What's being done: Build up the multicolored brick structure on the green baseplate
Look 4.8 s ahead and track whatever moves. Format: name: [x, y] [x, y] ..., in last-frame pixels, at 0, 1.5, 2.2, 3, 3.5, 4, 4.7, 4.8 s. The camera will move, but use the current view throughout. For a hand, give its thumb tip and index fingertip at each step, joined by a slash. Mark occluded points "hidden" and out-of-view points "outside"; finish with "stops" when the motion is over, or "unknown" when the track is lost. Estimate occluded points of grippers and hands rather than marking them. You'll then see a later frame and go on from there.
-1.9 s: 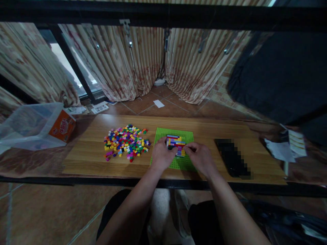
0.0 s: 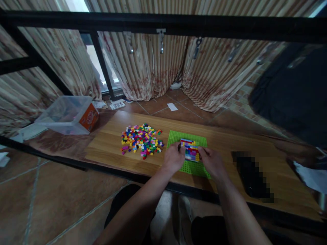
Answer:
magenta brick: hidden hidden [175, 144] [200, 151] [198, 151] [194, 152] hidden hidden
left hand: [183, 146]/[184, 146] [142, 153]/[144, 151] [175, 149]/[175, 136] [179, 151]/[178, 142] [180, 152]/[181, 144] stops
right hand: [198, 147]/[194, 150] [190, 145]/[189, 144] [185, 149]/[181, 147] [202, 150]/[199, 154] [201, 151]/[198, 152] [196, 152]/[197, 156] [202, 147]/[199, 155] [200, 147]/[197, 155]

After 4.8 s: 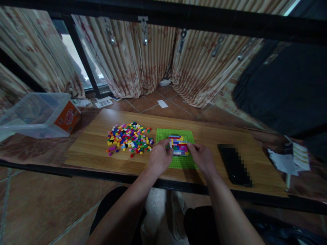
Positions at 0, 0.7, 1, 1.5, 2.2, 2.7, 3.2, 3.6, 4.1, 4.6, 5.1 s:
magenta brick: [110, 152] [110, 152] [113, 150] [117, 148] [123, 144] [179, 149] [195, 147] [188, 146] stops
left hand: [171, 150]/[171, 142] [171, 151]/[173, 144] [164, 149]/[164, 142] [112, 150]/[112, 147] [131, 141]/[132, 140] [182, 151]/[183, 150] [172, 148]/[173, 144] stops
right hand: [189, 143]/[187, 150] [185, 144]/[186, 151] [186, 144]/[187, 150] [189, 145]/[189, 148] [191, 143]/[189, 144] [182, 149]/[179, 149] [195, 146]/[192, 148] [188, 146]/[186, 149] [189, 143]/[186, 150] [186, 143]/[186, 147] [190, 141]/[187, 149]

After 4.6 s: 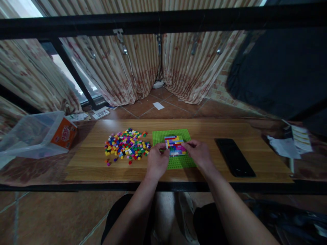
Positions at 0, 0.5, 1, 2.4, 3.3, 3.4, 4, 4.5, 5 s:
yellow brick: hidden hidden hidden hidden hidden hidden [164, 145] [180, 148] [179, 149]
left hand: [167, 150]/[169, 146] [167, 150]/[169, 146] [168, 153]/[168, 146] [143, 150]/[146, 139] [143, 147]/[146, 137] [142, 148]/[146, 137] [165, 147]/[169, 144] [177, 149]/[178, 147] [177, 150]/[178, 148]

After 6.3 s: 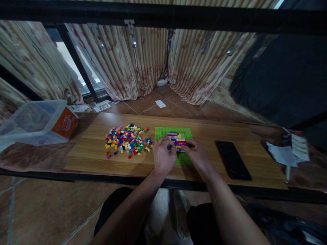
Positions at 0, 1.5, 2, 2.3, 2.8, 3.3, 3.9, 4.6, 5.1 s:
blue brick: hidden hidden hidden hidden hidden hidden hidden [152, 142] [164, 141]
left hand: [172, 147]/[174, 146] [157, 138]/[157, 134] [118, 141]/[122, 134] [119, 146]/[123, 143] [130, 149]/[136, 143] [129, 150]/[138, 143] [134, 150]/[137, 147] [155, 145]/[153, 141] [167, 146]/[166, 142]
right hand: [181, 145]/[182, 143] [188, 138]/[187, 140] [187, 141]/[188, 141] [187, 141]/[188, 141] [187, 141]/[188, 141] [186, 141]/[186, 142] [185, 141]/[185, 142] [169, 142]/[166, 142] [165, 143]/[165, 144]

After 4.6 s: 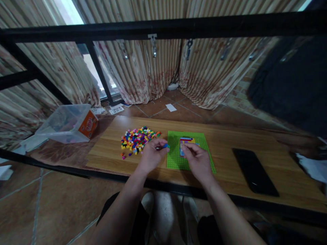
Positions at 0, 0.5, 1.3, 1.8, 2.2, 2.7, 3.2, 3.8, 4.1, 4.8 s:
blue brick: [166, 146] [178, 145] [178, 151] [184, 161] [186, 162] [187, 163] [187, 163] [179, 149] stops
small white brick: hidden hidden [178, 155] [185, 166] [187, 167] [187, 167] [187, 167] [181, 153] hidden hidden
left hand: [169, 149]/[167, 145] [181, 150]/[180, 147] [179, 154]/[181, 151] [184, 164]/[190, 155] [186, 166]/[192, 156] [186, 166]/[190, 154] [186, 166]/[190, 154] [184, 154]/[184, 150] [184, 153]/[183, 151] [180, 152]/[182, 151]
right hand: [183, 147]/[180, 147] [180, 147]/[179, 148] [198, 147]/[196, 148] [190, 152]/[187, 154] [191, 150]/[189, 151] [192, 150]/[194, 152] [191, 150]/[193, 152] [188, 149]/[185, 151] [183, 151]/[180, 151] [183, 150]/[179, 151]

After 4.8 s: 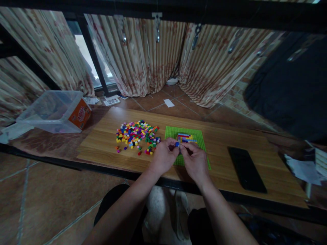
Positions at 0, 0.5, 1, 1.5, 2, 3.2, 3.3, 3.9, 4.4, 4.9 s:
blue brick: [177, 144] [171, 145] [176, 153] [177, 155] [178, 155] [173, 145] [174, 144] [176, 145] [152, 139] [157, 140]
small white brick: hidden hidden hidden hidden hidden [177, 148] [178, 148] [179, 148] [162, 152] hidden
left hand: [178, 148]/[180, 147] [170, 149]/[174, 146] [174, 156]/[180, 148] [174, 159]/[178, 153] [175, 159]/[180, 153] [174, 148]/[177, 145] [176, 149]/[178, 145] [177, 149]/[178, 147] [153, 142]/[154, 140] [158, 143]/[160, 142]
right hand: [181, 147]/[177, 147] [191, 144]/[188, 145] [181, 147]/[179, 150] [180, 148]/[177, 150] [182, 148]/[179, 149] [184, 148]/[181, 146] [183, 149]/[179, 146] [181, 148]/[177, 148] [164, 154]/[161, 156] [164, 150]/[160, 150]

